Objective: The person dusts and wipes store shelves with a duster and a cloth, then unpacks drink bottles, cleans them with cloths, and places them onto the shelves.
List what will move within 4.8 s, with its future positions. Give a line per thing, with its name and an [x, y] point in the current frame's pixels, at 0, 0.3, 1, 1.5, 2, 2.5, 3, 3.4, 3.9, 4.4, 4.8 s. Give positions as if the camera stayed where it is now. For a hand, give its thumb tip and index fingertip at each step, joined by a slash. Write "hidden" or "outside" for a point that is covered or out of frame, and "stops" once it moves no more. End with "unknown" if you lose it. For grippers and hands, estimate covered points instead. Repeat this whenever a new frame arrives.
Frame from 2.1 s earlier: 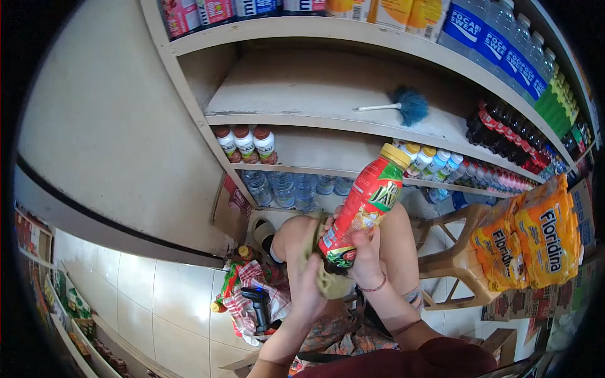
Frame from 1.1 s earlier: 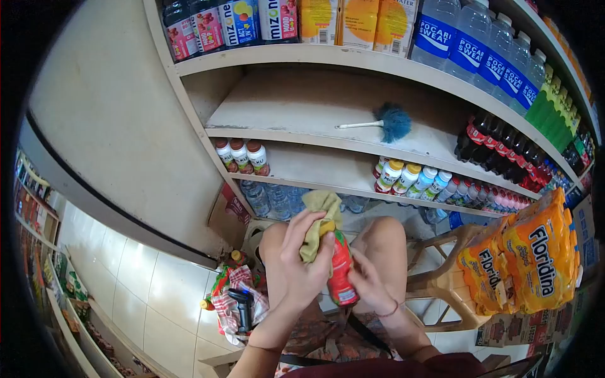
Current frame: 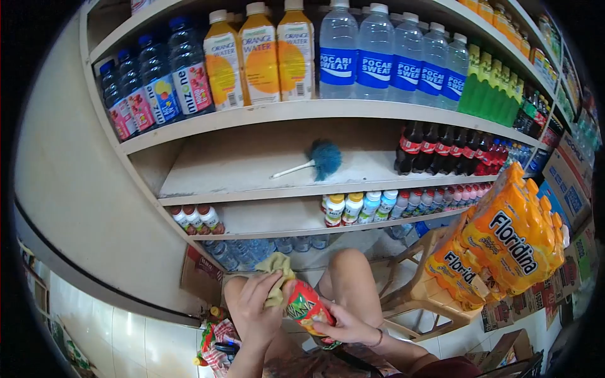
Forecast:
red-labelled tea bottle with yellow cap: [308, 310] [331, 295] [382, 299] [345, 313] [301, 326] [334, 306] [264, 240] [198, 201] [181, 174] [168, 167] [168, 170]
olive green cloth: [276, 276] [319, 267] [329, 285] [308, 271] [247, 277] [272, 322] [227, 299] [193, 241] [188, 241] [185, 238] [183, 242]
left hand: [290, 287]/[280, 273] [323, 302]/[333, 285] [329, 330]/[330, 313] [295, 316]/[293, 296] [278, 331]/[279, 316] [285, 343]/[275, 316] [228, 295]/[227, 289] [212, 247]/[186, 226] [194, 237]/[183, 232] [191, 233]/[181, 230] [188, 237]/[179, 232]
right hand: [313, 320]/[302, 305] [334, 297]/[322, 286] [413, 284]/[375, 257] [383, 273]/[349, 242] [338, 286]/[324, 247] [296, 321]/[303, 270] [242, 263]/[255, 237] [200, 226]/[205, 197] [176, 163]/[177, 171] [164, 168]/[169, 158] [162, 168]/[168, 160]

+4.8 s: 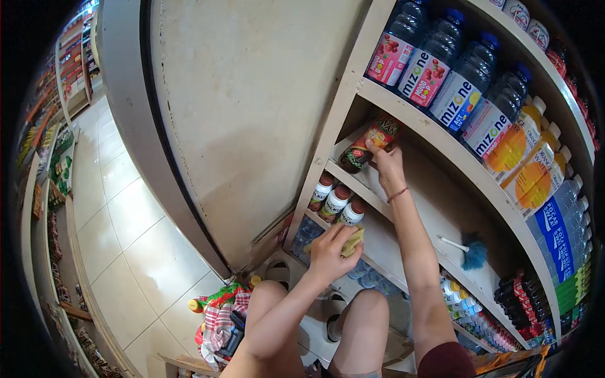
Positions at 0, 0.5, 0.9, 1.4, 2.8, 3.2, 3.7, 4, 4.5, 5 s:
red-labelled tea bottle with yellow cap: [369, 146] [398, 159] [401, 156] [402, 157] [399, 166] [390, 158] [377, 147] [377, 148] [316, 247] [368, 336]
olive green cloth: [350, 242] [350, 241] [369, 249] [380, 249] [381, 256] [383, 255] [381, 255] [381, 254] [284, 237] [326, 356]
left hand: [359, 242]/[355, 230] [357, 241]/[355, 229] [371, 252]/[371, 239] [383, 255]/[382, 239] [384, 258]/[385, 246] [386, 258]/[387, 247] [385, 258]/[385, 246] [384, 256]/[383, 245] [273, 253]/[279, 227] outside/[345, 375]
right hand: [367, 140]/[373, 136] [397, 163]/[399, 147] [396, 161]/[400, 147] [393, 160]/[396, 148] [392, 187]/[395, 153] [377, 177]/[383, 150] [374, 158]/[367, 144] [370, 160]/[368, 141] [366, 253]/[350, 227] outside/[345, 343]

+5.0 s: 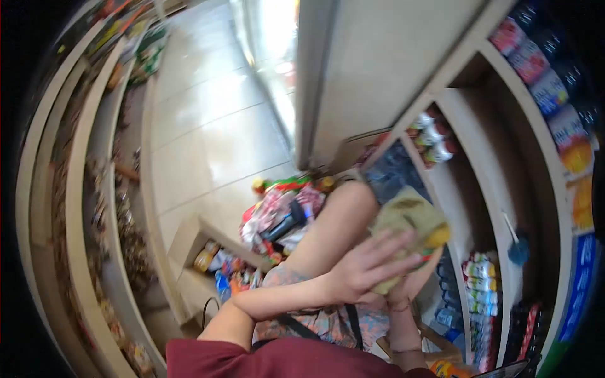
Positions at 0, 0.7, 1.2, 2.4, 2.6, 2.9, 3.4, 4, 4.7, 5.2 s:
red-labelled tea bottle with yellow cap: [425, 250] [297, 269] [191, 252] [205, 240] stops
olive green cloth: [406, 227] [269, 251] hidden hidden hidden hidden [215, 298] hidden hidden [271, 185]
open cardboard box of goods: [216, 265] [216, 265] [216, 265] [216, 265] [216, 265] [216, 265] [218, 264] [219, 251] [203, 244] [243, 267]
blue plastic package: [223, 285] [223, 285] [223, 285] [223, 288] [210, 273] [213, 279] [202, 245] stops
left hand: [392, 293]/[413, 257] [272, 267]/[247, 235] [191, 246]/[180, 245] [228, 280]/[212, 278] [217, 278]/[201, 274] [200, 276]/[191, 281] [206, 281]/[201, 284] [192, 253]/[188, 253] [179, 225]/[174, 225] [264, 196]/[281, 162]
right hand: [395, 280]/[408, 243] [307, 275]/[298, 264] [313, 251]/[304, 242] [315, 251]/[307, 241] [317, 252]/[309, 241] [315, 250]/[306, 239] [315, 249]/[306, 238] [318, 248]/[310, 235] [321, 244]/[315, 231] [416, 299]/[420, 286]

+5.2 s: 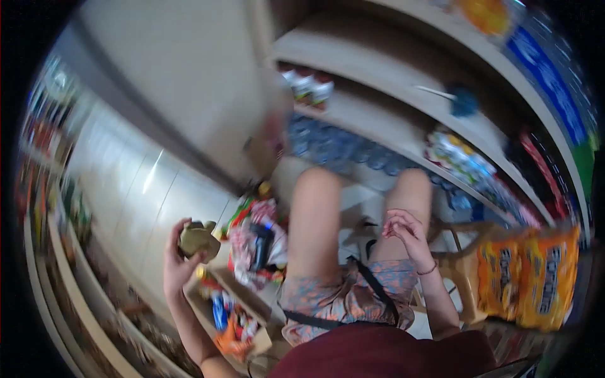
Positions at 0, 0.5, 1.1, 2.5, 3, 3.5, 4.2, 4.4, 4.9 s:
olive green cloth: [198, 241] [362, 165] [486, 198] [579, 241] [577, 240] [565, 256] [573, 267] hidden hidden
left hand: [201, 252]/[190, 220] [352, 157]/[370, 135] [491, 187]/[497, 164] [578, 257]/[582, 241] [577, 257]/[581, 241] [568, 255]/[573, 232] [575, 256]/[578, 228] stops
right hand: [393, 226]/[388, 213] [436, 310]/[443, 305] unknown

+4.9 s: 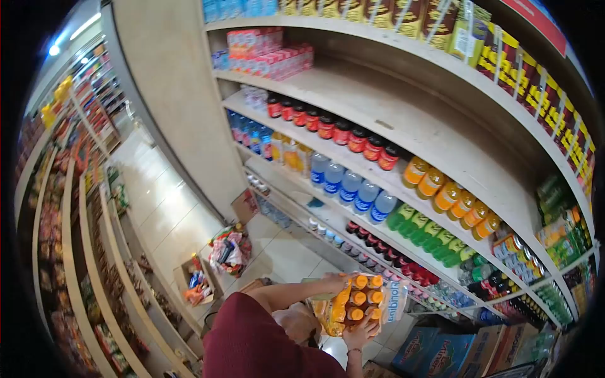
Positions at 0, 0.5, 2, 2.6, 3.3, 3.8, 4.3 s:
left hand: [346, 285]/[358, 272] [343, 285]/[354, 272] [333, 283]/[333, 271] [227, 307]/[227, 307] [224, 321]/[223, 320] unknown
right hand: [348, 328]/[374, 313] [349, 328]/[373, 312] [373, 309]/[383, 294] [350, 289]/[360, 274] [303, 267]/[308, 257] unknown

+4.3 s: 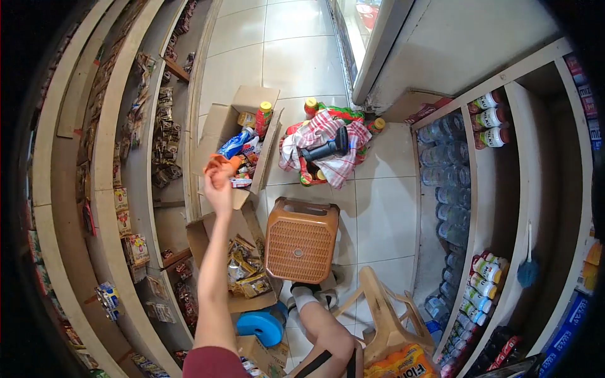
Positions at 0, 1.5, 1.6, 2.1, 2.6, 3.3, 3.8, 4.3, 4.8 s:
black barcode scanner: [328, 147] [337, 168] [332, 195] hidden hidden hidden hidden hidden hidden
red and white checkered cloth: [322, 140] [324, 176] [340, 190] outside hidden hidden outside outside outside
orange plastic bag: [223, 168] [440, 376] outside hidden hidden hidden outside stops
left hand: [226, 177]/[218, 169] [328, 189]/[326, 159] [325, 220]/[320, 185] unknown

